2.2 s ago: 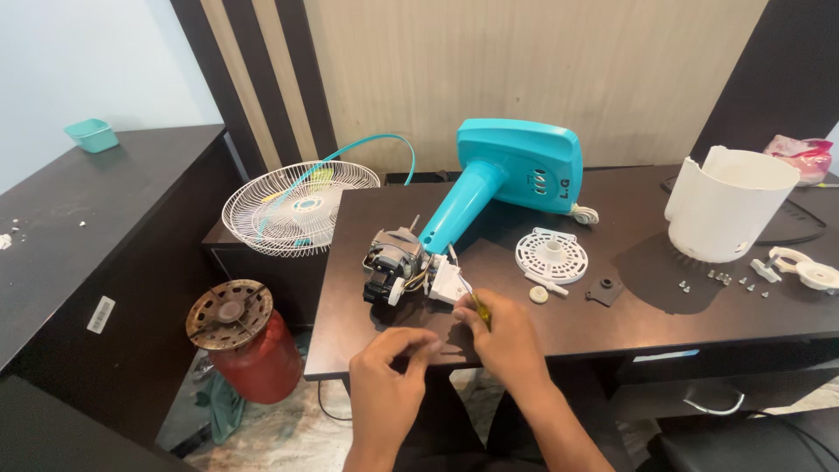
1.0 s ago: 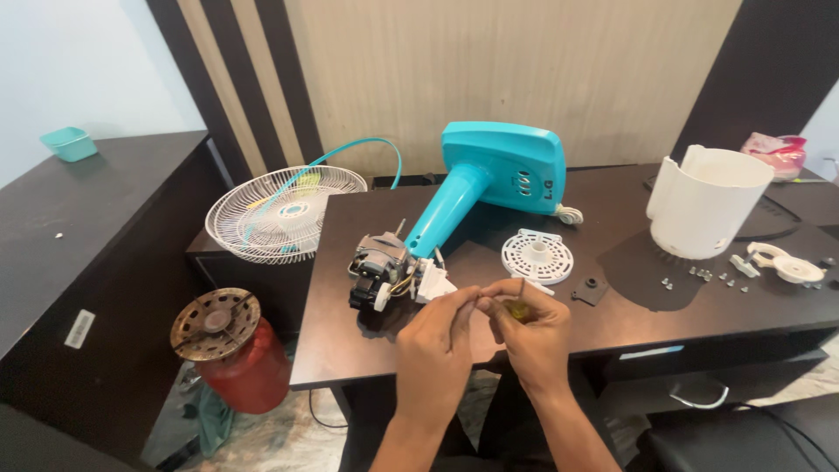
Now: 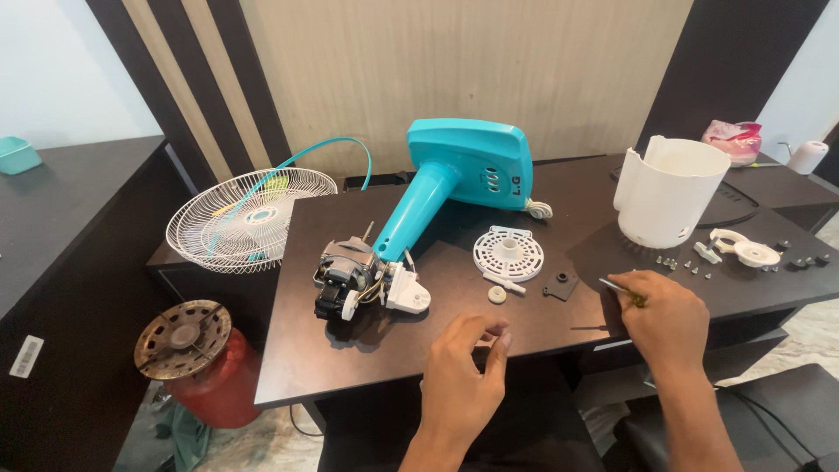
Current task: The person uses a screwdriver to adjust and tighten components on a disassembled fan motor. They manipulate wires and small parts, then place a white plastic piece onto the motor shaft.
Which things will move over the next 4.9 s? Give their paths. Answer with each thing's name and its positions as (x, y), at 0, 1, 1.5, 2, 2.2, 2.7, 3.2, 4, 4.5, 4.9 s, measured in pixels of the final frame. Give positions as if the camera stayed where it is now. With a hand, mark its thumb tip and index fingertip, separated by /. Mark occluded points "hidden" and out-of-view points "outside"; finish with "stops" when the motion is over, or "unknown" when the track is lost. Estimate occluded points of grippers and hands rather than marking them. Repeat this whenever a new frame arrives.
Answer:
yellow-handled screwdriver: (631, 295) (664, 298) (413, 291) (396, 302) (398, 302) (398, 312) (396, 316) stops
left hand: (507, 339)/(505, 326) (365, 294)/(361, 287) (345, 319)/(344, 289) (358, 326)/(356, 287) (360, 328)/(355, 288) (357, 313)/(344, 290) (333, 301)/(343, 289) (341, 306)/(350, 278) (333, 301)/(331, 285) (339, 303)/(349, 288)
right hand: (620, 286)/(613, 275) (637, 280)/(644, 269) (391, 279)/(381, 270) (380, 295)/(367, 288) (383, 298)/(369, 292) (381, 307)/(362, 290) (382, 313)/(364, 294) (381, 313)/(365, 296) (381, 313)/(364, 298) (383, 315)/(368, 310)

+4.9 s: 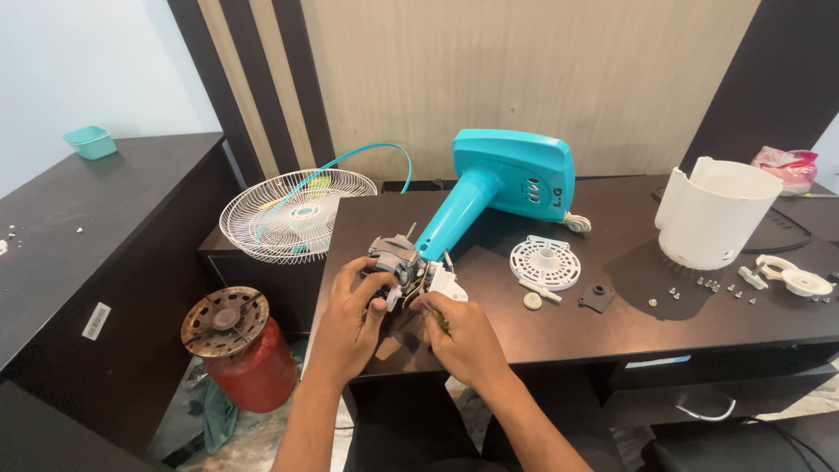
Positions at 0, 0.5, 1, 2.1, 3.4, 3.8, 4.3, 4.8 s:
yellow-handled screwdriver: (437, 316) (435, 319) (434, 322) (460, 300) (459, 303) (495, 301) (466, 306) (451, 314)
left hand: (389, 295)/(394, 283) (388, 293)/(389, 284) (388, 294)/(395, 281) (409, 307)/(401, 272) (410, 303)/(370, 246) (397, 295)/(369, 256) (371, 290)/(372, 269) (375, 301)/(392, 281)
right hand: (425, 312)/(411, 306) (426, 319)/(409, 308) (425, 322)/(409, 310) (443, 297)/(432, 284) (441, 297)/(430, 282) (473, 283)/(481, 259) (441, 289)/(436, 289) (427, 300)/(425, 299)

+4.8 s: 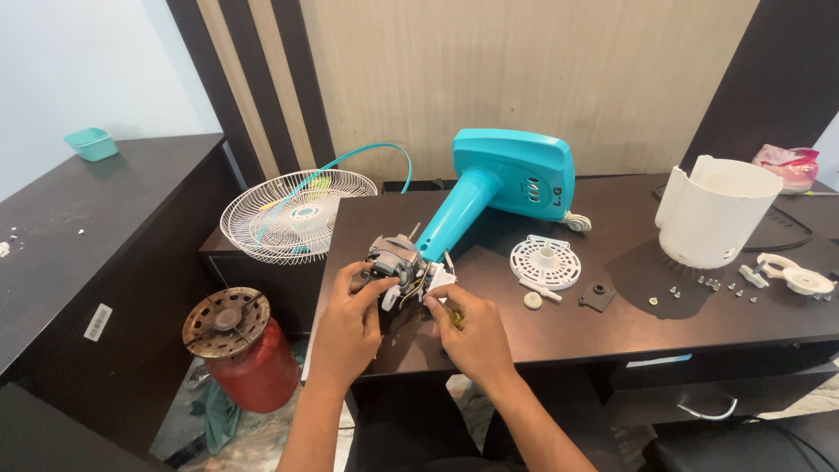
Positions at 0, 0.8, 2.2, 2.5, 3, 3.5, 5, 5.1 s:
yellow-handled screwdriver: (452, 315) (452, 316) (423, 320) (439, 316) (513, 290) (511, 291) (508, 296) (511, 290)
left hand: (376, 301)/(393, 281) (373, 298)/(381, 289) (385, 298)/(380, 276) (396, 304)/(386, 283) (407, 327)/(398, 286) (396, 319)/(388, 278) (381, 312)/(388, 270) (370, 314)/(390, 277)
right hand: (428, 301)/(426, 299) (428, 305)/(424, 301) (425, 315)/(411, 290) (432, 309)/(421, 298) (489, 276)/(496, 259) (489, 284)/(488, 265) (481, 291)/(479, 266) (481, 297)/(489, 263)

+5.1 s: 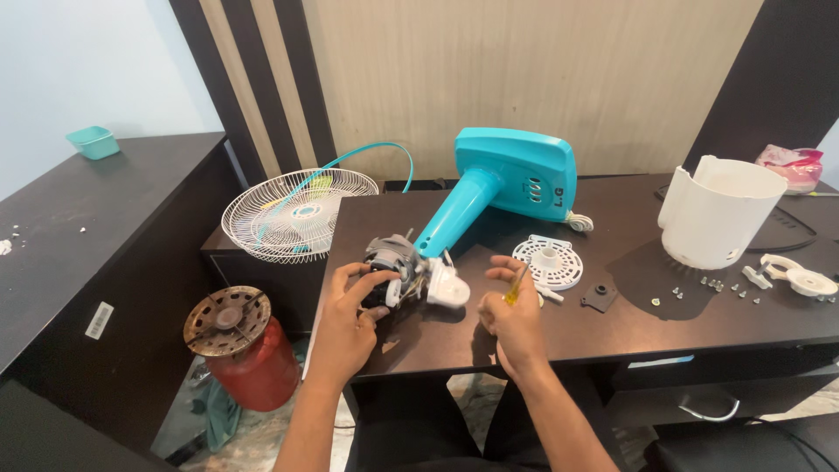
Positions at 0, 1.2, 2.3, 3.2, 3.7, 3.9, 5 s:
yellow-handled screwdriver: (514, 291) (430, 312) (425, 310) (422, 311) (424, 308) (435, 319) (435, 316)
left hand: (372, 314)/(393, 276) (391, 314)/(396, 276) (384, 309)/(382, 281) stops
right hand: (484, 297)/(492, 263) (431, 314)/(426, 315) (430, 317)/(428, 305) (423, 323)/(425, 306) (430, 323)/(426, 305) (425, 326)/(426, 309) (432, 319)/(429, 311)

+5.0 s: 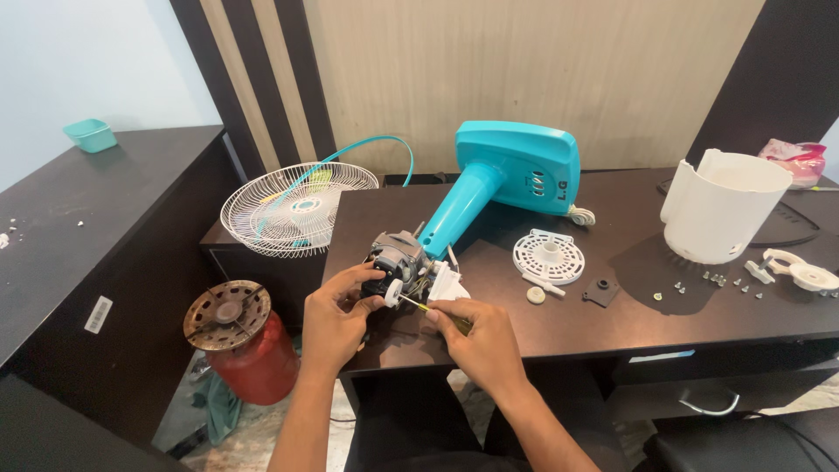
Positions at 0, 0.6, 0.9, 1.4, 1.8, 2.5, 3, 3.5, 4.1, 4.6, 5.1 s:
yellow-handled screwdriver: (435, 312) (438, 312) (438, 310) (434, 312) (427, 311) (417, 303) (419, 304) (432, 311) (446, 307) stops
left hand: (382, 302)/(381, 274) (384, 301)/(383, 273) (387, 302)/(385, 273) (390, 303)/(384, 275) (394, 304)/(385, 273) (396, 303)/(386, 273) (396, 297)/(383, 273) (402, 312)/(392, 275) (402, 317)/(397, 281) stops
right hand: (432, 315)/(428, 307) (426, 316)/(427, 300) (430, 310)/(427, 304) (427, 317)/(425, 307) (420, 319)/(423, 305) (433, 323)/(421, 301) (427, 317)/(423, 304) (435, 322)/(428, 301) (441, 313)/(448, 297) stops

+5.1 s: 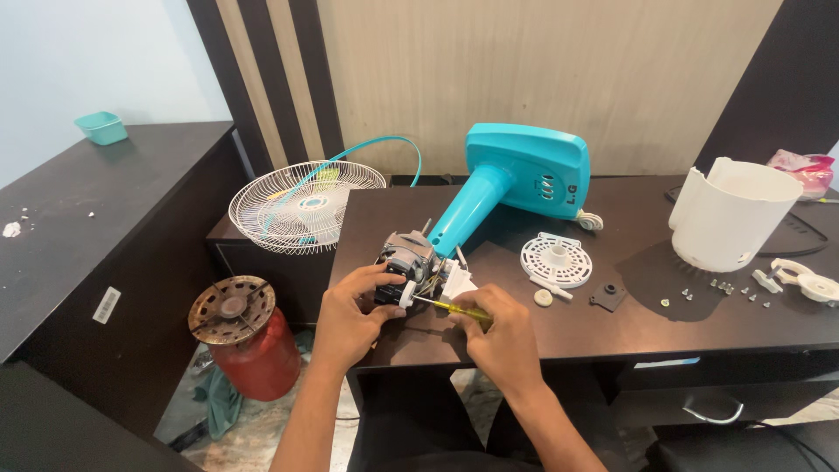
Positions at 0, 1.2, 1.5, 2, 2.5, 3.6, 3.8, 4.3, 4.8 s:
yellow-handled screwdriver: (455, 308) (450, 311) (450, 309) (451, 313) (443, 307) (446, 309) (441, 308) (447, 310) (438, 305)
right hand: (454, 316)/(456, 302) (446, 322)/(452, 302) (448, 317)/(448, 303) (445, 320)/(443, 302) (444, 309)/(445, 306) (436, 319)/(442, 303) (440, 311)/(441, 302) (437, 316)/(439, 303) (447, 299)/(444, 318)

